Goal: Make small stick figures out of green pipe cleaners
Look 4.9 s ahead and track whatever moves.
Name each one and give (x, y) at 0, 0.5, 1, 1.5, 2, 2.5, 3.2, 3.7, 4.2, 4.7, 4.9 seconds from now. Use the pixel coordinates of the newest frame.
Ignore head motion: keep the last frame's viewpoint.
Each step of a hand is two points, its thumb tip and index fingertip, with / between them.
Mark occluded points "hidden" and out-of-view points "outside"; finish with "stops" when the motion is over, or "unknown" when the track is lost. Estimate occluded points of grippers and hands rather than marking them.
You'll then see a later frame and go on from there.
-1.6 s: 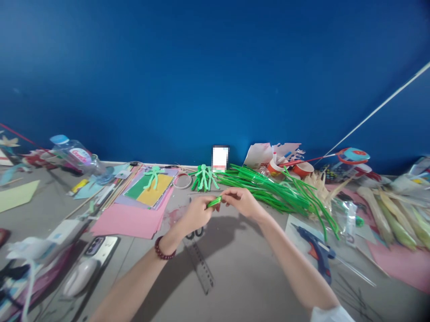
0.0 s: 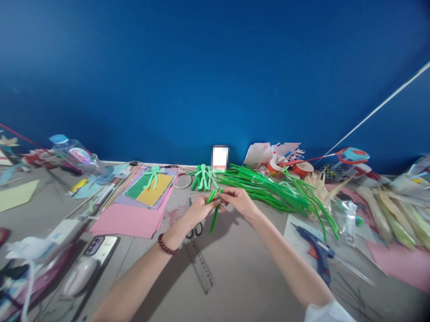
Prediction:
green pipe cleaner: (216, 213) (216, 212) (216, 214) (214, 213) (229, 193) (232, 192) (236, 196) (227, 195) (228, 198) (218, 214) (222, 199)
green pipe cleaner: (211, 197) (212, 199) (213, 200) (211, 200) (212, 201) (212, 201) (205, 210) (205, 202) (204, 198) (206, 200) (206, 201)
left hand: (224, 199)/(224, 209) (225, 201)/(226, 208) (223, 203)/(225, 210) (224, 203)/(224, 211) (224, 204)/(224, 212) (227, 207)/(226, 215) (217, 195)/(220, 200) (222, 197)/(221, 203) (216, 197)/(215, 203) (222, 199)/(220, 205) (220, 200)/(220, 205)
right hand: (220, 195)/(220, 199) (220, 195)/(221, 203) (220, 194)/(224, 204) (224, 189)/(224, 195) (236, 180)/(236, 183) (241, 177)/(240, 179) (242, 175)/(241, 177) (238, 179)/(238, 176) (234, 183)/(232, 178) (221, 194)/(218, 187) (224, 195)/(218, 188)

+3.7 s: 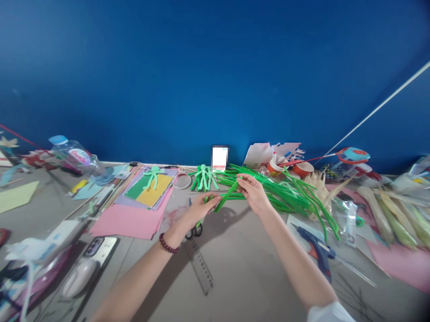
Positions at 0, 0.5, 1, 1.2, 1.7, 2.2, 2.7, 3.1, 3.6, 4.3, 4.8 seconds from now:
green pipe cleaner: (227, 196) (228, 198) (218, 214) (222, 200) (223, 202) (229, 229) (226, 223) (225, 212) (222, 203) stops
green pipe cleaner: (205, 202) (203, 199) (206, 201) (206, 202) (209, 204) (206, 206) (211, 199) (222, 201) (220, 199) (221, 203) (221, 205)
left hand: (222, 198)/(221, 203) (216, 198)/(215, 204) (221, 200)/(220, 206) (220, 201)/(220, 206) (225, 203)/(223, 212) (200, 191)/(207, 187) (205, 188)/(205, 182) (215, 193)/(214, 199) (221, 201)/(218, 201) (222, 206)/(220, 196) (220, 206)/(220, 200)
right hand: (238, 180)/(238, 177) (234, 183)/(232, 178) (221, 195)/(218, 187) (224, 195)/(218, 188) (227, 192)/(220, 191) (224, 202)/(219, 203) (220, 208)/(214, 210) (222, 197)/(218, 196) (222, 193)/(220, 193) (223, 192)/(221, 192) (220, 196)/(218, 196)

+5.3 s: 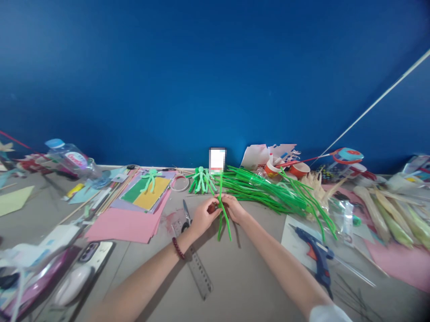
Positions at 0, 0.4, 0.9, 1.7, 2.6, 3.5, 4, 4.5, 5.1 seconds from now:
green pipe cleaner: (221, 204) (221, 204) (223, 197) (227, 193) (229, 193) (222, 194) (219, 196) (224, 194) (232, 190)
green pipe cleaner: (220, 207) (221, 209) (218, 194) (225, 190) (226, 191) (220, 194) (218, 196) (222, 195) (229, 192)
left hand: (220, 209)/(219, 206) (222, 210)/(220, 212) (209, 196)/(208, 197) (210, 200)/(210, 201) (214, 203)/(214, 205) (213, 200)/(212, 200) (213, 200)/(212, 201) (215, 201)/(216, 209) (214, 201)/(214, 210)
right hand: (219, 200)/(216, 197) (218, 198)/(215, 198) (227, 190)/(226, 190) (243, 184)/(246, 189) (242, 185)/(245, 190) (223, 194)/(225, 191) (223, 191)/(220, 193) (232, 183)/(226, 185) (244, 177)/(239, 180)

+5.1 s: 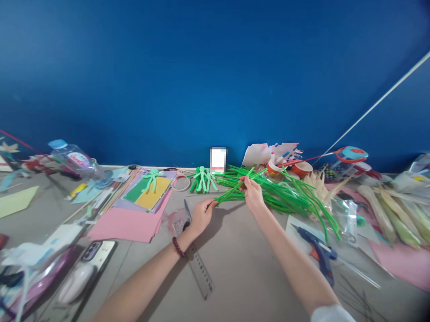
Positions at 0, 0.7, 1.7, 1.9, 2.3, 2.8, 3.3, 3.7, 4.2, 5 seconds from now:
green pipe cleaner: (232, 190) (226, 186) (223, 189) (222, 191) (221, 193) (221, 193) (219, 193) (220, 192) (220, 193) (220, 197)
green pipe cleaner: (230, 191) (224, 188) (221, 192) (220, 192) (219, 193) (219, 194) (217, 194) (218, 193) (218, 195) (218, 198)
left hand: (215, 201)/(215, 210) (216, 198)/(218, 203) (215, 202)/(218, 201) (214, 201)/(216, 198) (212, 202)/(215, 199) (214, 200)/(217, 202) (216, 197)/(215, 204) (216, 198)/(217, 200) stops
right hand: (245, 176)/(240, 180) (229, 184)/(230, 183) (219, 192)/(223, 198) (219, 192)/(220, 197) (217, 197)/(217, 200) (216, 196)/(216, 199) (218, 195)/(216, 198) (219, 193)/(219, 199) stops

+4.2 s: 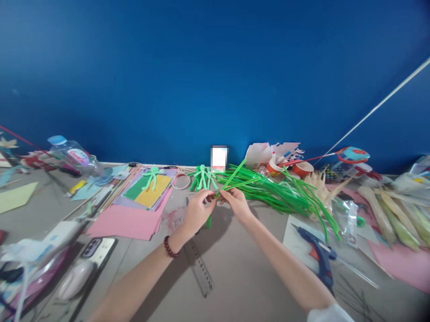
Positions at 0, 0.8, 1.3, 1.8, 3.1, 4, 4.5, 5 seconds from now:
left hand: (216, 199)/(217, 198) (215, 203)/(219, 197) (211, 204)/(220, 199) (214, 199)/(217, 198) (219, 197)/(219, 198) (225, 205)/(224, 200) (222, 199)/(222, 201) (214, 193)/(212, 193)

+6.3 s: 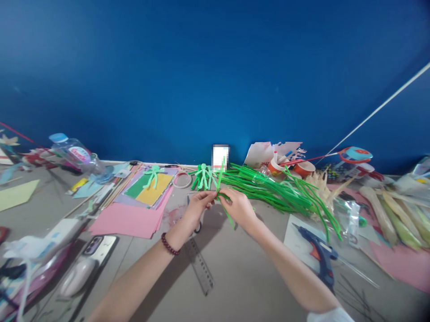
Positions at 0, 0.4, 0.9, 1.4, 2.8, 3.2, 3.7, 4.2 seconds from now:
left hand: (218, 194)/(218, 198) (218, 204)/(222, 193) (220, 209)/(225, 194) (223, 203)/(223, 192) (221, 202)/(221, 196) (220, 202)/(219, 192) stops
right hand: (222, 197)/(217, 195) (224, 199)/(219, 199) (223, 201)/(220, 204) (223, 201)/(217, 203) (225, 198)/(221, 198) (224, 196)/(222, 197) stops

